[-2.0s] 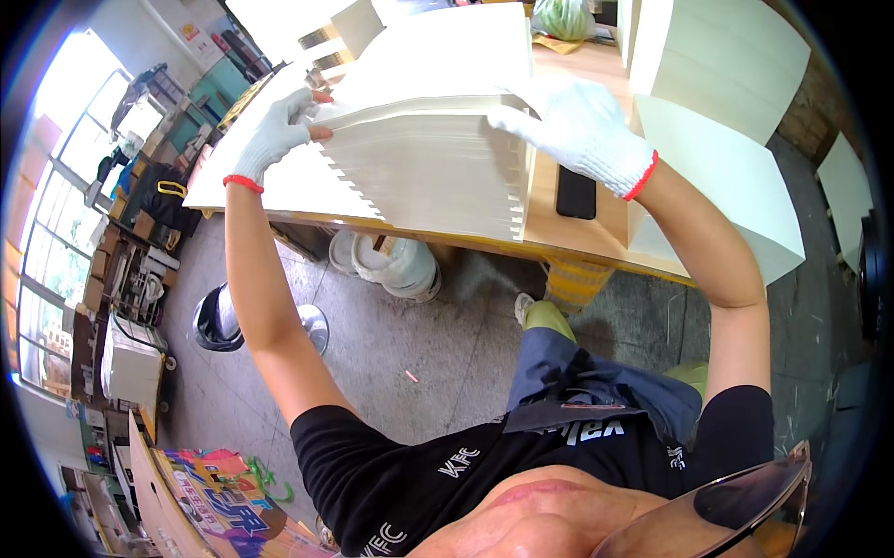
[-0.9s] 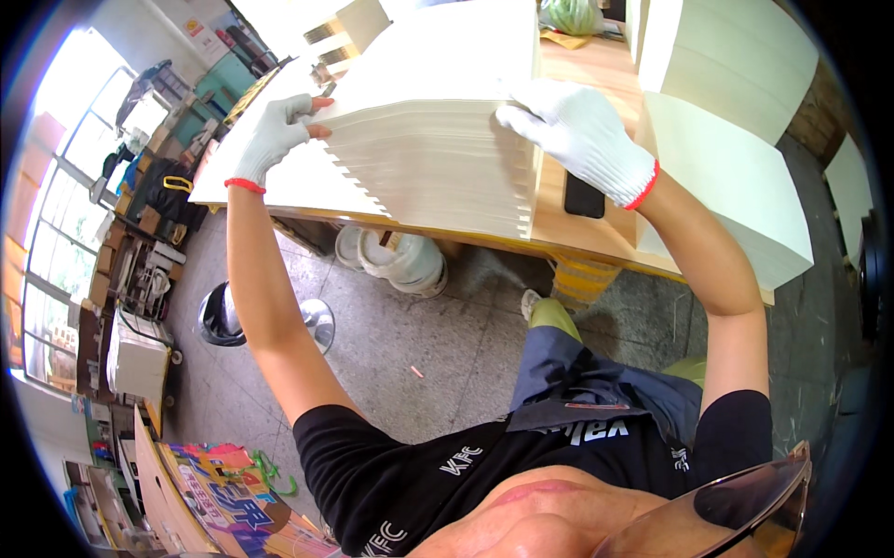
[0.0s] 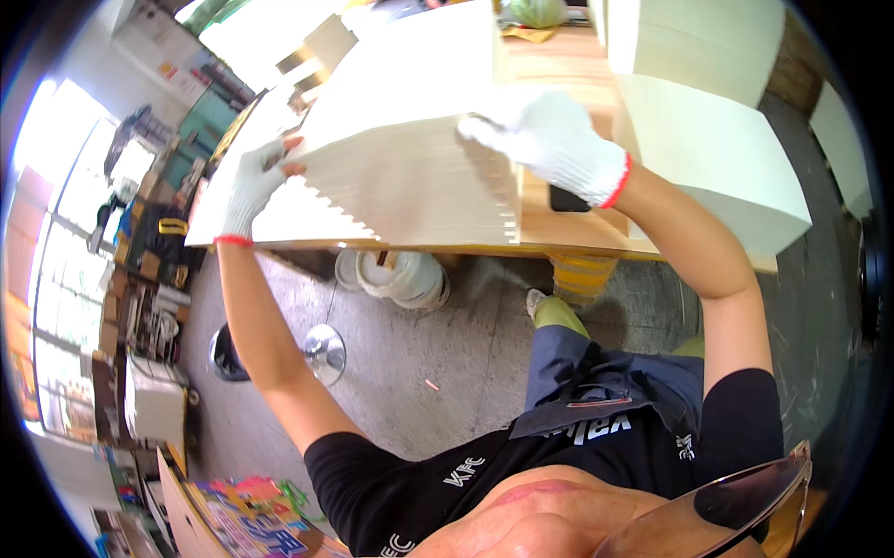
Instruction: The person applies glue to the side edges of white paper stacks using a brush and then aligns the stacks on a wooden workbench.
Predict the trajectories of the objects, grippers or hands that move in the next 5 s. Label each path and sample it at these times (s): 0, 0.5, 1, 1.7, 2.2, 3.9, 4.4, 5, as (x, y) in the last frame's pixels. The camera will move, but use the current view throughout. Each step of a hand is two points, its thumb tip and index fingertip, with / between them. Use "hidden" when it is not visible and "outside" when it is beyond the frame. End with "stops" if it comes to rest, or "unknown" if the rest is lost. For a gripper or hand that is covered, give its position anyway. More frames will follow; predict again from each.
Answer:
batch of white paper sheets: (710, 139) (710, 139) (710, 139) (663, 111) (667, 112) stops
left hand: (297, 170)/(297, 140) (298, 171)/(283, 165) (560, 74)/(575, 72) (760, 183)/(770, 181) (771, 190)/(779, 178) (771, 200)/(779, 187) (769, 195)/(774, 184) (776, 190)/(780, 184)
right hand: (470, 129)/(484, 124) (459, 139)/(452, 107) (700, 173)/(707, 145) (792, 176)/(792, 191) (802, 185)/(791, 185) (802, 188)/(792, 195) stops

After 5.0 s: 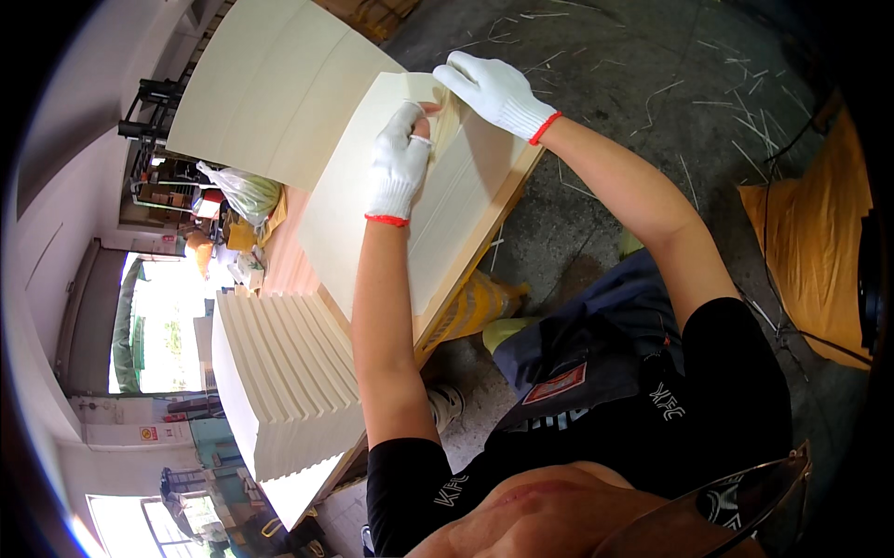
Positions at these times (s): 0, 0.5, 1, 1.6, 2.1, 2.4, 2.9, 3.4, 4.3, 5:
left hand: (431, 121)/(432, 106) (422, 117)/(425, 102) (444, 124)/(434, 108) (448, 127)/(434, 110) (420, 119)/(426, 98) (434, 121)/(433, 102) (418, 119)/(428, 105) (438, 123)/(436, 107) (443, 126)/(434, 104) (436, 122)/(434, 105)

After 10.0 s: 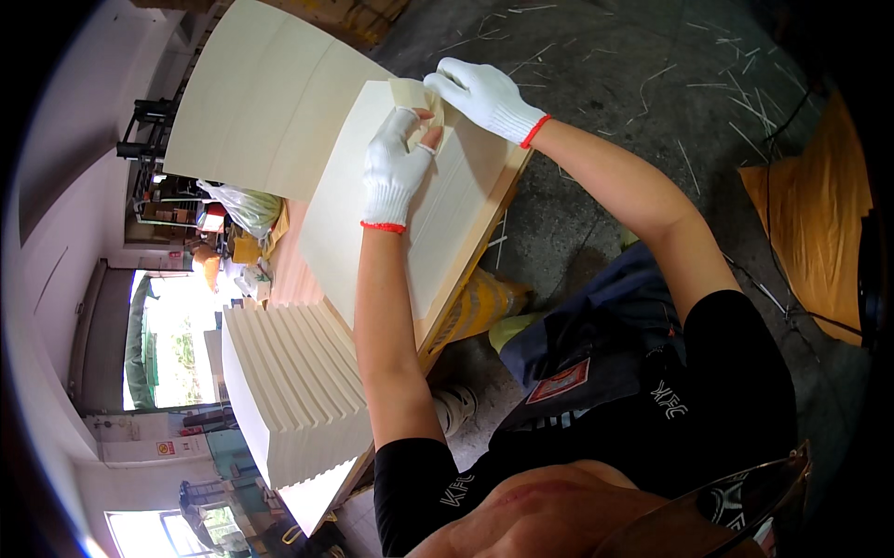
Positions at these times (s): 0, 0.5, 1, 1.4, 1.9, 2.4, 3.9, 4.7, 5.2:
batch of white paper sheets: (346, 195) (345, 197) (344, 196) (347, 195) (345, 196) (346, 195) (234, 318) (210, 384) (199, 424)
left hand: (436, 132)/(426, 117) (419, 131)/(424, 107) (426, 127)/(425, 111) (440, 131)/(425, 109) (431, 129)/(424, 112) (431, 138)/(426, 104) (199, 336)/(194, 326) (105, 349)/(99, 331) (193, 463)/(190, 455)
right hand: (431, 82)/(449, 87) (446, 92)/(474, 86) (432, 83)/(446, 86) (435, 83)/(443, 86) (433, 84)/(447, 89) (440, 83)/(454, 83) (370, 318)/(346, 276) (213, 312)/(170, 307) (182, 384)/(156, 367)

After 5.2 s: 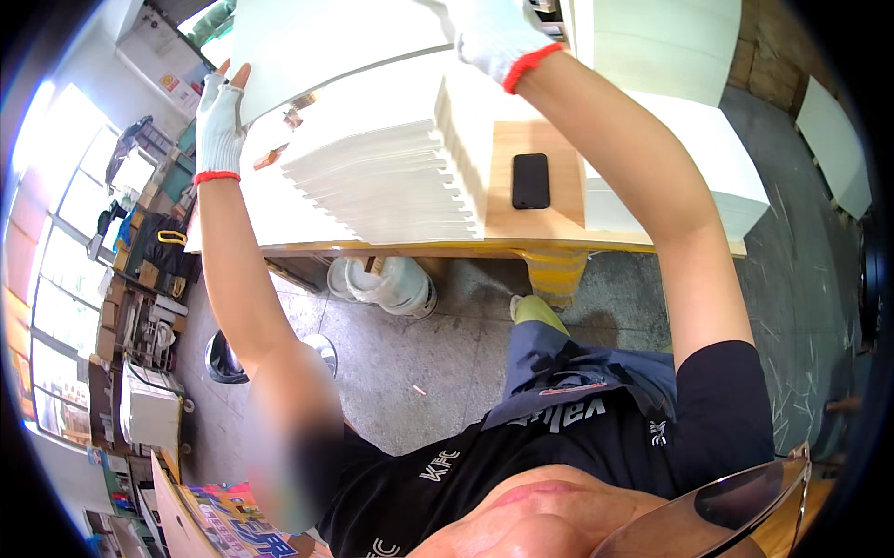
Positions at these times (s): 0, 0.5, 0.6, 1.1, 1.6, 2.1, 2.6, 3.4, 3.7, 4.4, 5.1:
batch of white paper sheets: (342, 35) (366, 85) (364, 86) (367, 87) (365, 87) (363, 88) (372, 85) (359, 83) stops
batch of white paper sheets: (705, 146) (705, 146) (705, 146) (705, 146) (705, 146) (705, 146) (705, 146) (705, 146) (705, 146) (665, 130) (670, 131)
left hand: (247, 62)/(246, 60) (286, 159)/(288, 140) (286, 166)/(287, 141) (287, 166)/(285, 145) (288, 164)/(265, 178) (286, 165)/(278, 154) (286, 165)/(281, 154) (628, 139)/(640, 120) (703, 166)/(710, 159) (724, 177)/(731, 168) (722, 187)/(733, 174)
right hand: outside (404, 110)/(421, 71) (406, 123)/(420, 86) (410, 125)/(415, 97) (410, 125)/(425, 111) (408, 125)/(417, 106) (415, 128)/(421, 112) (703, 165)/(718, 146) (744, 183)/(753, 186) (758, 172)/(748, 180) (757, 172)/(748, 185)

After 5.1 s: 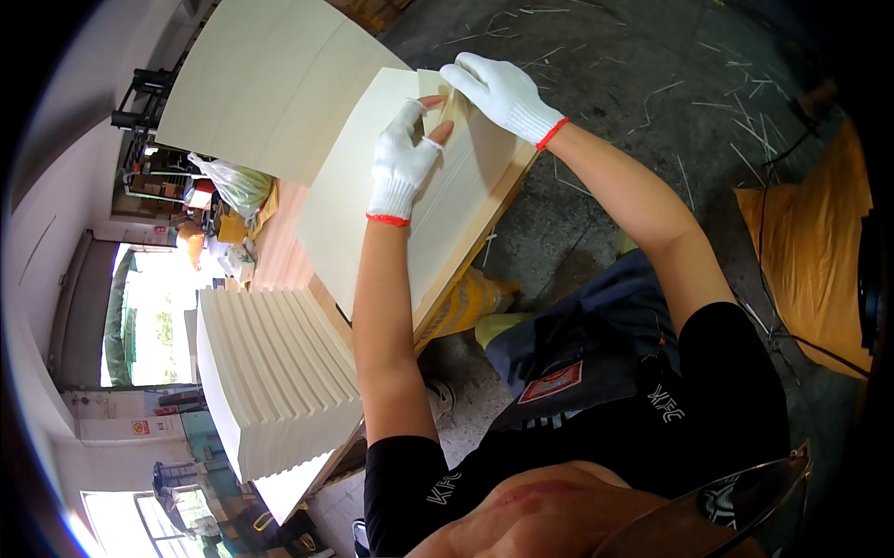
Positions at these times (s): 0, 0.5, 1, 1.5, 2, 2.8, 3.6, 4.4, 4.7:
left hand: (448, 129)/(443, 101) (445, 127)/(437, 111) (437, 120)/(433, 105) (432, 115)/(431, 98) (439, 116)/(434, 101) (443, 122)/(438, 109) (424, 114)/(433, 99) (449, 125)/(442, 105) (439, 118)/(438, 102)
right hand: (447, 72)/(468, 82) (446, 72)/(464, 81) (445, 72)/(465, 80) (446, 72)/(470, 81) (442, 74)/(465, 83) (446, 73)/(465, 80) (465, 93)/(482, 77) (451, 72)/(465, 80) (449, 74)/(466, 82)

